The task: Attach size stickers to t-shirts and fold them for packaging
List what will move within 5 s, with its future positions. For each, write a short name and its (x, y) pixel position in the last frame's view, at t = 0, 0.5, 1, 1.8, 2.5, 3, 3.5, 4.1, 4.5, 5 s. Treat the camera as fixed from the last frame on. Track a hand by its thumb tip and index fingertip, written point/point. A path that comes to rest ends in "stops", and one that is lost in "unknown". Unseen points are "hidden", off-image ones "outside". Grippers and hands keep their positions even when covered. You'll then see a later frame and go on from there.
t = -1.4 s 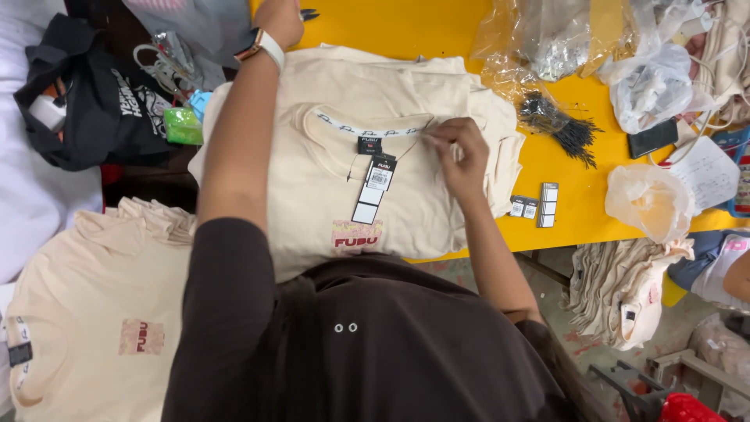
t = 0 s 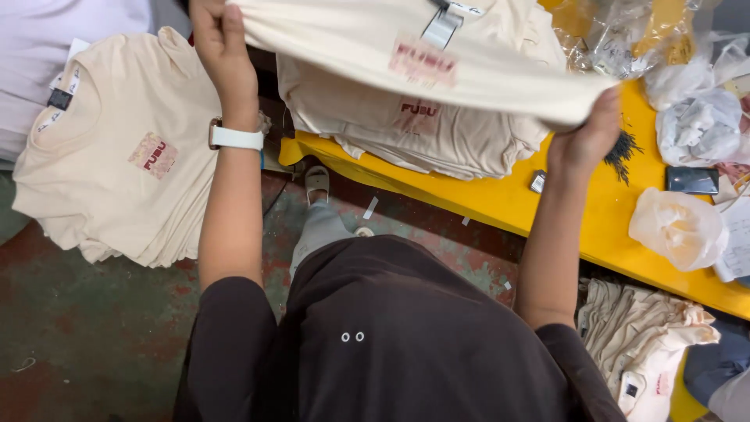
cream FUBU t-shirt: (416, 59) (281, 163) (217, 200) (270, 281) (261, 279) (68, 169) (115, 135) (145, 135) stops
right hand: (599, 93)/(587, 82) (514, 47)/(514, 21) (392, 75)/(388, 57) (360, 165)/(342, 163) (343, 177)/(321, 177) outside (233, 69)/(224, 62) (322, 211)/(322, 197) (404, 201)/(406, 204) (533, 195)/(554, 177)

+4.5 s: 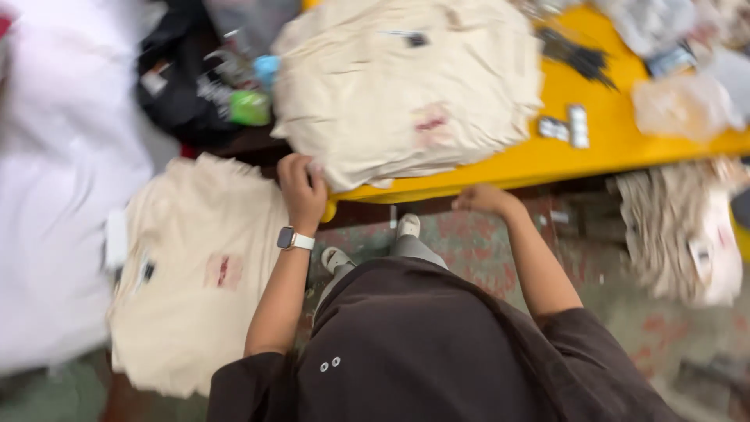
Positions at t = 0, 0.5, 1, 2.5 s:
small black and white size tag: (560, 131) (566, 125) (563, 123) (588, 84)
left hand: (313, 167)/(309, 161) (484, 155)/(487, 150) (568, 134)/(553, 125) (603, 69)/(602, 67)
right hand: (460, 206)/(459, 207) (555, 142)/(565, 118) (567, 130)/(573, 107) (614, 29)/(614, 33)

